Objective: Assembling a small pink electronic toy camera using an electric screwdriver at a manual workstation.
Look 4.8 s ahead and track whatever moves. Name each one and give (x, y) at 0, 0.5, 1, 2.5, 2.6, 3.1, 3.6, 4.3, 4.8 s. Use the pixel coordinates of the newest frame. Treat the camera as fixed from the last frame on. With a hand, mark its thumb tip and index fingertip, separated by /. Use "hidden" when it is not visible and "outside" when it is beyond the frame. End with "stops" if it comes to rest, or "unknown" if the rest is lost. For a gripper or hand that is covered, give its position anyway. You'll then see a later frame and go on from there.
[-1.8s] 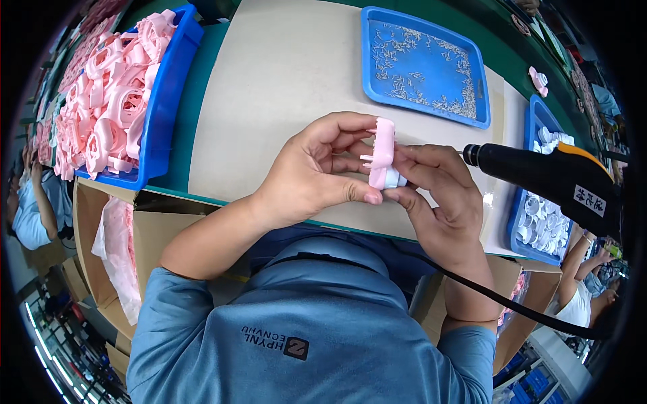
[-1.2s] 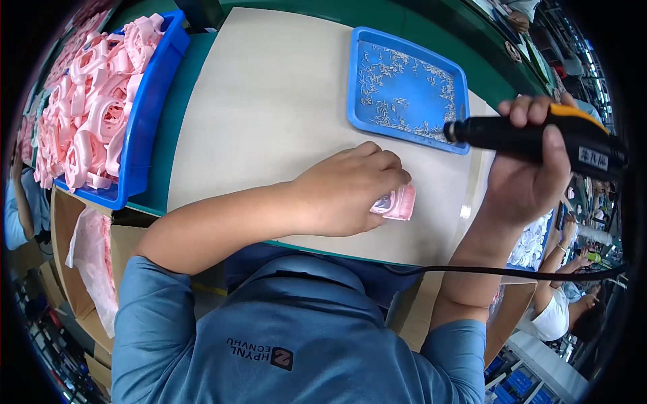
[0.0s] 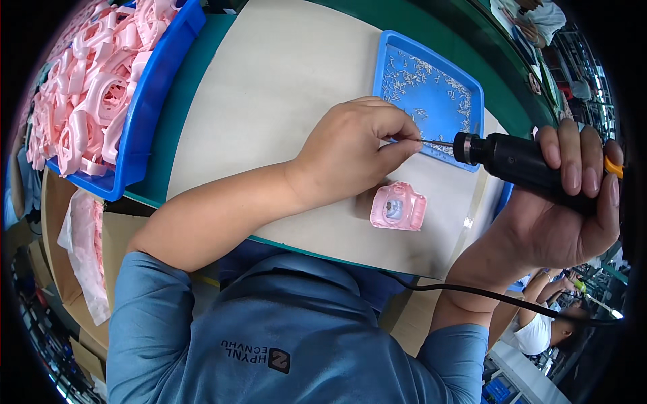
black and orange electric screwdriver: (536, 168) (523, 230) (502, 245) (515, 116) (514, 121) (537, 161) (541, 175) (485, 252) (474, 254)
pink toy camera shell: (398, 207) (407, 208) (411, 216) (400, 208) (400, 208) (400, 208) (400, 208) (411, 214) (410, 213)
left hand: (411, 148)/(410, 138) (405, 213)/(423, 174) (394, 225)/(417, 197) (400, 132)/(406, 117) (401, 124)/(404, 110) (408, 112)/(410, 111) (417, 124)/(424, 137) (392, 227)/(419, 197) (390, 225)/(418, 197)
right hand: (610, 194)/(611, 152) (580, 258)/(588, 219) (536, 263)/(541, 227) (562, 112)/(552, 82) (572, 122)/(563, 90) (602, 187)/(602, 157) (614, 229)/(615, 194) (530, 299)/(535, 253) (516, 308)/(522, 268)

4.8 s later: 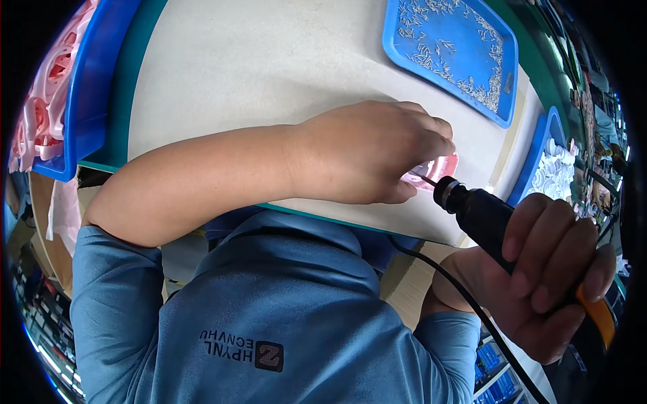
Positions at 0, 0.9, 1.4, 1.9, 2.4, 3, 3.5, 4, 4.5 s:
black and orange electric screwdriver: (521, 247) (518, 244) (549, 266) (552, 265) (534, 262) (524, 245) (519, 245) (521, 244) (510, 241)
pink toy camera shell: (433, 170) (434, 171) (443, 184) (443, 184) (435, 178) (436, 177) (438, 178) stops
left hand: (406, 182)/(443, 151) (405, 179)/(439, 152) (432, 185)/(442, 172) (430, 186)/(431, 176) (414, 192)/(448, 159) (410, 188)/(439, 161) (415, 188)/(439, 162) (419, 186)/(437, 162) (424, 181)/(435, 165)
right hand: (558, 339)/(581, 293) (559, 342)/(584, 291) (587, 354)/(601, 326) (585, 359)/(602, 326) (574, 360)/(593, 322) (560, 330)/(585, 285) (564, 334)/(585, 286) (568, 337)/(587, 291) (553, 339)/(570, 294)

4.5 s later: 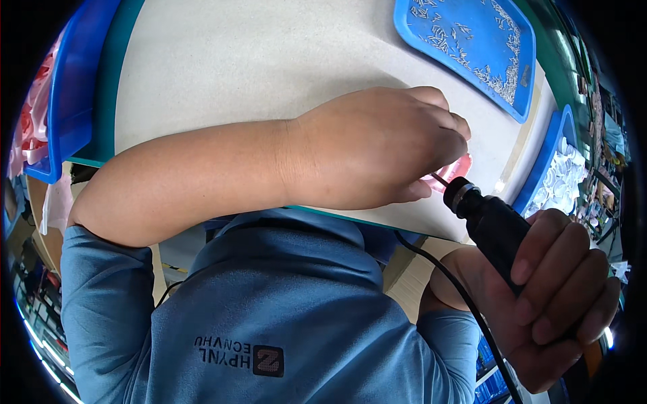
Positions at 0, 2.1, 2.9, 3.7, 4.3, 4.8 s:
black and orange electric screwdriver: (521, 258) (592, 242) stops
pink toy camera shell: hidden hidden (219, 5) (414, 147) (401, 131) (361, 116)
white toy camera lens piece: hidden hidden (445, 153) (489, 197) (426, 162) (352, 124)
right hand: (550, 370)/(574, 329) (561, 144)/(572, 135) (434, 164)/(443, 134) (466, 218)/(498, 150) (402, 183)/(438, 139) (456, 222)/(503, 200)

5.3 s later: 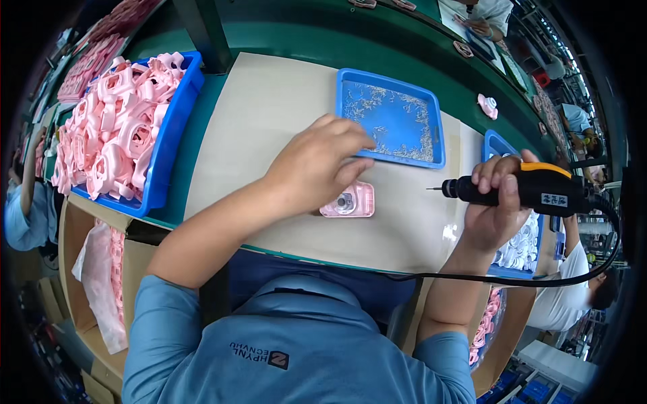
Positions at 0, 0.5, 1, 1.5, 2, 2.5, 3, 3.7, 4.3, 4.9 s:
black and orange electric screwdriver: (519, 190) (491, 132) (460, 105) (466, 118) (474, 108) (479, 119) (487, 134) (478, 140) (432, 185) (415, 191)
left hand: (362, 170)/(371, 142) (366, 141)/(371, 133) (369, 136)/(374, 127) (371, 133)/(375, 132) (379, 143)/(380, 135) (369, 140)/(363, 132) (379, 164)/(370, 153) (383, 170)/(380, 148) (349, 225)/(361, 189) (351, 225)/(362, 189)
right hand: (500, 176)/(518, 142) (471, 112)/(483, 94) (439, 87)/(451, 74) (438, 102)/(450, 89) (453, 93)/(465, 78) (461, 101)/(475, 87) (487, 119)/(491, 86) (471, 123)/(479, 89) (434, 181)/(436, 129) (408, 187)/(413, 143)

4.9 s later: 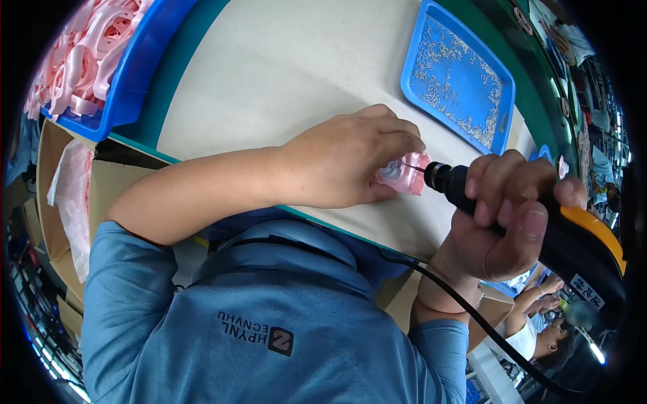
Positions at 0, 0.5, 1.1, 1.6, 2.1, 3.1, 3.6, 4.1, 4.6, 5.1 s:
black and orange electric screwdriver: (526, 222) (566, 164) (568, 180) (562, 206) (548, 225) (486, 246) (561, 275) stops
pink toy camera shell: (404, 173) (403, 167) (404, 168) (404, 168) (403, 167) (406, 174) (400, 159) (545, 82) (573, 152) (573, 152)
white toy camera lens piece: (390, 170) (390, 166) (395, 170) (395, 170) (391, 164) (391, 164) (390, 164) (566, 81) (607, 193) (607, 193)
left hand: (390, 191)/(423, 153) (389, 191)/(422, 148) (411, 151)/(433, 111) (405, 150)/(412, 142) (397, 184)/(425, 142) (390, 195)/(423, 166) (401, 179)/(421, 137) (397, 184)/(409, 162) (382, 174)/(392, 160) unknown
right hand: (533, 225)/(570, 177) (586, 155)/(603, 134) unknown

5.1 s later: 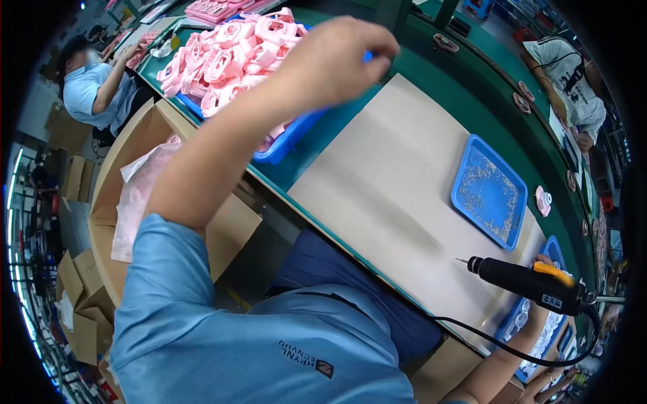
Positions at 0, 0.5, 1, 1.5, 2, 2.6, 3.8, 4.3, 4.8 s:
black and orange electric screwdriver: (528, 284) (528, 284) (528, 284) (528, 284) (528, 284) (528, 284) (527, 191) (523, 200) (518, 203)
pink toy camera shell: hidden (348, 30) (407, 196) (434, 215) (439, 226) (444, 247) stops
white toy camera lens piece: hidden (474, 281) (454, 270) (458, 243) (447, 239) (437, 245) stops
left hand: (376, 71)/(388, 57) (344, 14)/(351, 9) (398, 184)/(417, 164) (418, 239)/(441, 195) (425, 252)/(447, 205) (422, 257)/(450, 230) (458, 204)/(462, 189) (459, 210)/(463, 205) (456, 217)/(460, 211)
right hand: (534, 267)/(539, 255) (466, 295)/(472, 269) (446, 287)/(450, 259) (451, 259)/(459, 229) (433, 255)/(450, 230) (518, 321)/(545, 297) (556, 189)/(570, 169) (560, 207)/(573, 183) (549, 209)/(565, 179)

